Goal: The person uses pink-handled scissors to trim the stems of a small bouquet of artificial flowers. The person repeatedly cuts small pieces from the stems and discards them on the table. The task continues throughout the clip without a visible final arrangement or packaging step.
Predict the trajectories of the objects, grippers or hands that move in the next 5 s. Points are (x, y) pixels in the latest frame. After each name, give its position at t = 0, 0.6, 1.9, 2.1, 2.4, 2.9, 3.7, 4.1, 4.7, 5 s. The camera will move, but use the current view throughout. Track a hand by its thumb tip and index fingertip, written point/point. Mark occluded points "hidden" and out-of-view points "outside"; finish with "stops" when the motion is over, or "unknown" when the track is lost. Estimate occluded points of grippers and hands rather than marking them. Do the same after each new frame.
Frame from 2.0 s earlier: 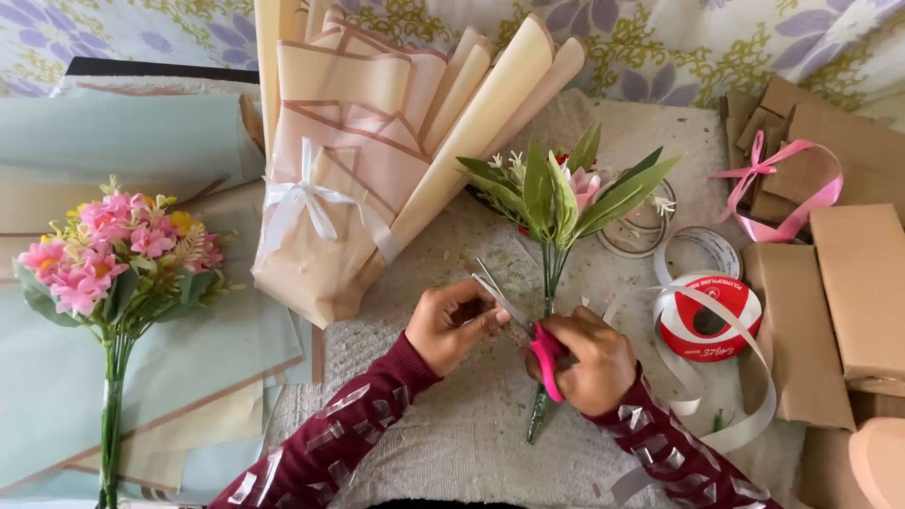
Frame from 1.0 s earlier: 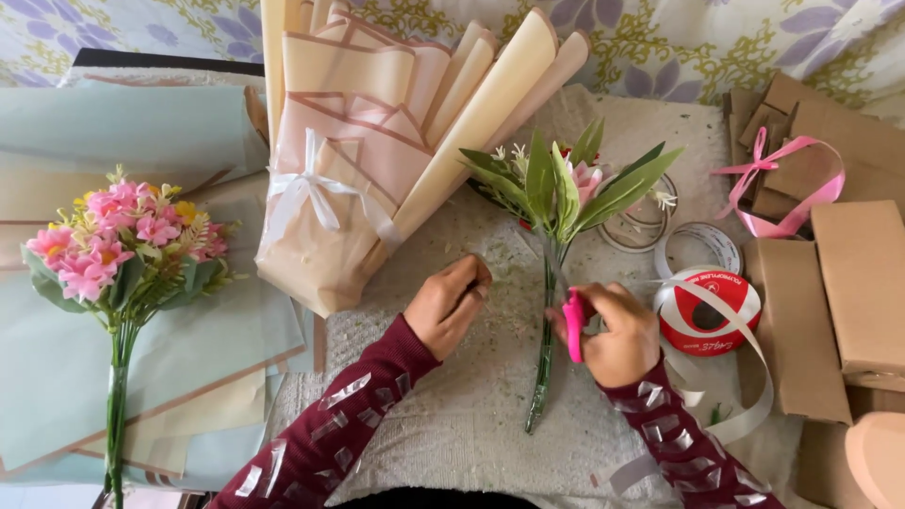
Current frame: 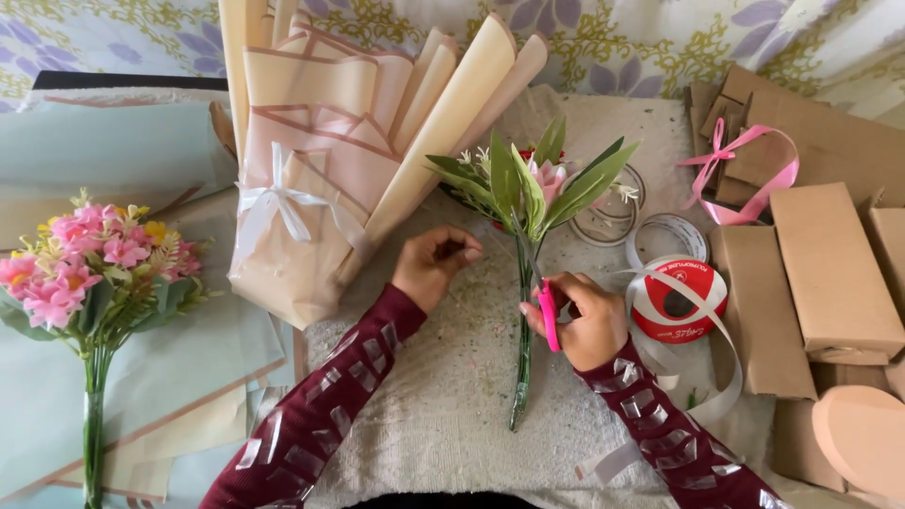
pink-handled scissors: (544, 294) (518, 303) (515, 304) (518, 304) (518, 302) (517, 319) (518, 328) (522, 325) (516, 304) (518, 303)
left hand: (479, 255)/(480, 248) (495, 285)/(485, 257) (497, 277)/(481, 265) (497, 279)/(481, 268) (498, 281)/(480, 261) (498, 297)/(494, 254) (463, 268)/(465, 230) (477, 272)/(468, 240) (482, 269)/(481, 260) (491, 276)/(489, 264)
right hand: (522, 302)/(539, 296) (496, 321)/(522, 298) (491, 329)/(520, 304) (494, 324)/(521, 305) (496, 324)/(522, 305) (490, 354)/(514, 327) (509, 387)/(515, 356) (511, 383)/(517, 356) (502, 339)/(524, 307) (500, 329)/(523, 306)

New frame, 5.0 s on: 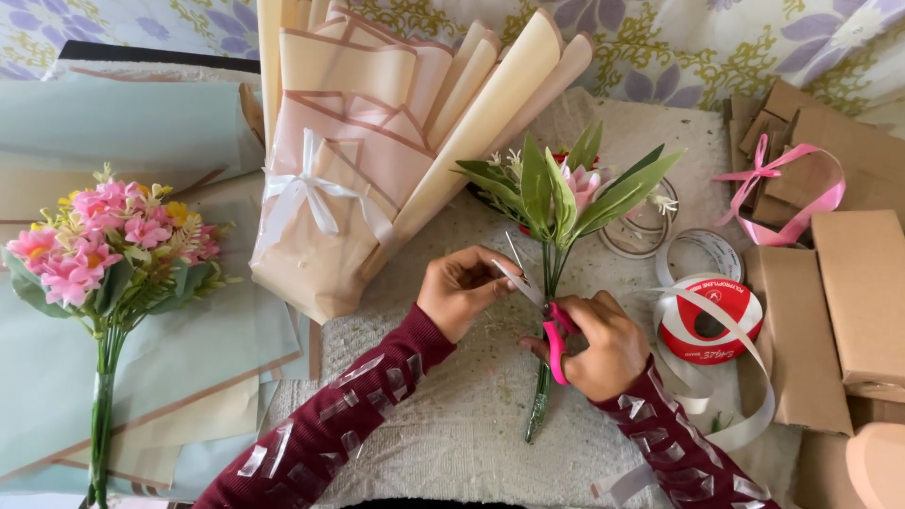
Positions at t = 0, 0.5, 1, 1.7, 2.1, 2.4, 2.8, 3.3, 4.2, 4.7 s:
pink-handled scissors: (547, 312) (549, 312) (547, 314) (548, 316) (548, 314) (550, 314) (550, 318) (588, 296) (544, 298) (544, 305)
left hand: (523, 283)/(521, 270) (523, 284)/(507, 262) (515, 287)/(502, 270) (519, 291)/(493, 273) (517, 292)/(488, 277) (516, 288)/(483, 276) (527, 289)/(504, 255) (487, 257)/(498, 251) (502, 264)/(498, 241) (512, 280)/(493, 250)
right hand: (527, 338)/(553, 316) (526, 339)/(551, 317) (522, 347)/(550, 320) (523, 344)/(549, 320) (523, 346)/(552, 321) (526, 341)/(551, 321) (523, 348)/(548, 327) (551, 319)/(575, 302) (526, 328)/(556, 299) (524, 329)/(548, 311)

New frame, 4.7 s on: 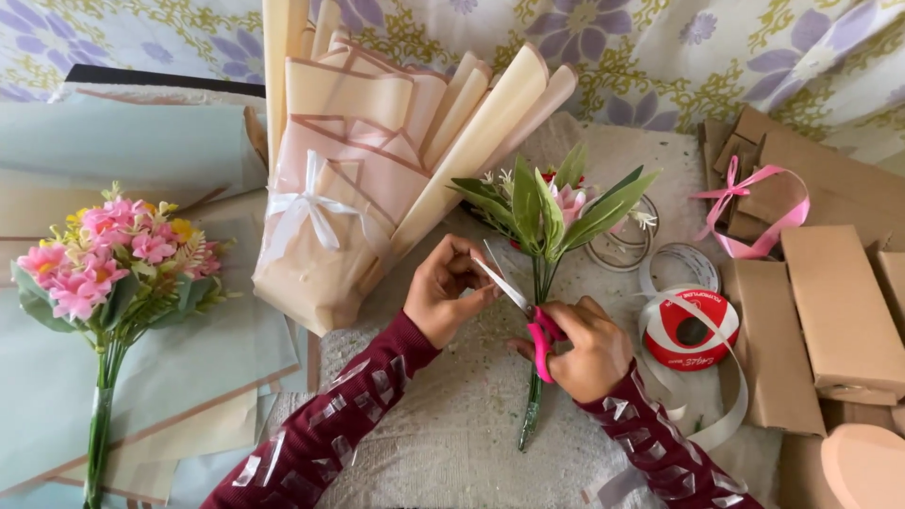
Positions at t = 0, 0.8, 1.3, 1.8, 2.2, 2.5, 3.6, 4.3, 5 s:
pink-handled scissors: (533, 315) (536, 322) (533, 324) (533, 325) (534, 325) (533, 324) (562, 309) (563, 306) (554, 313)
left hand: (502, 291)/(484, 263) (512, 301)/(497, 276) (508, 303)/(504, 295) (507, 305)/(501, 300) (510, 302)/(510, 293) (506, 303)/(500, 300) (470, 272)/(477, 273) (458, 278)/(468, 265) (482, 266)/(482, 271)
right hand: (515, 338)/(537, 320) (514, 345)/(538, 325) (510, 351)/(536, 329) (510, 348)/(532, 325) (509, 357)/(537, 332) (512, 355)/(538, 330) (528, 324)/(553, 311) stops

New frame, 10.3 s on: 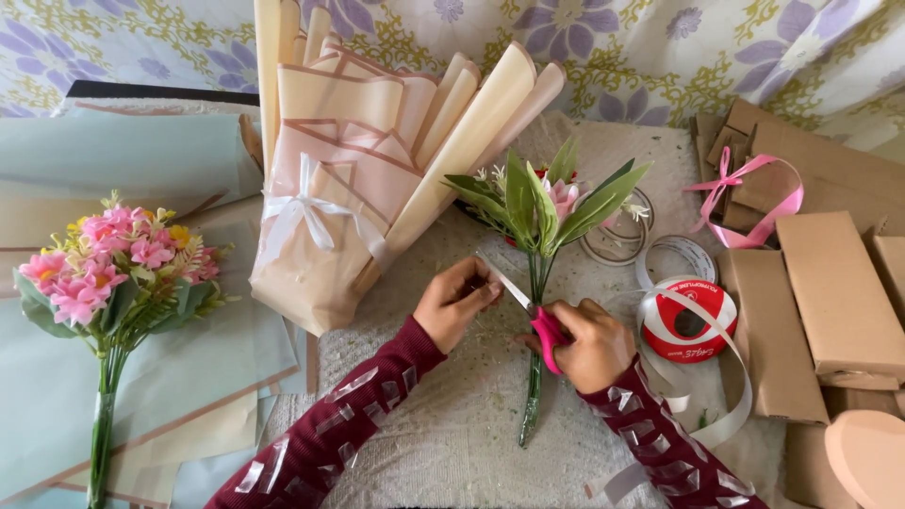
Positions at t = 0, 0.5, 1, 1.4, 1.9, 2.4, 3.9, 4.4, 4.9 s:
pink-handled scissors: (536, 314) (582, 279) (575, 281) (574, 288) (563, 293) (559, 296) (549, 310) (533, 317) (536, 321)
left hand: (501, 284)/(499, 287) (489, 291)/(489, 289) (489, 313)/(491, 309) (486, 290)/(488, 286) (482, 293)/(485, 289) (490, 331)/(510, 304) (496, 286)/(496, 282) (494, 293)/(496, 277) (503, 303)/(486, 276)
right hand: (522, 337)/(543, 322) (555, 292)/(577, 286) (552, 296)/(576, 285) (553, 299)/(571, 291) (544, 301)/(566, 293) (542, 304)/(563, 298) (533, 319)/(551, 303) (519, 331)/(538, 316) (523, 333)/(541, 319)

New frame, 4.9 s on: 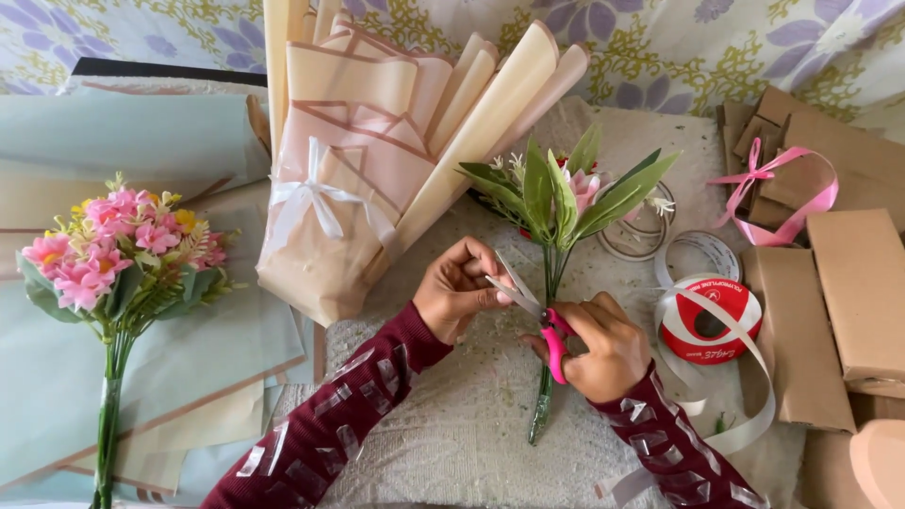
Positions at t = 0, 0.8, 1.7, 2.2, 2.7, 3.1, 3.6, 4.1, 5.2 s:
left hand: (512, 298)/(495, 270) (502, 294)/(481, 275) (510, 294)/(496, 272) (498, 278)/(496, 269) (489, 266)/(499, 231) (488, 284)/(486, 280) (470, 293)/(478, 284) (462, 298)/(478, 287) (470, 283)/(470, 290)
right hand: (532, 329)/(550, 314) (532, 344)/(550, 330) (523, 351)/(545, 330) (524, 343)/(546, 321) (526, 344)/(553, 315) stops

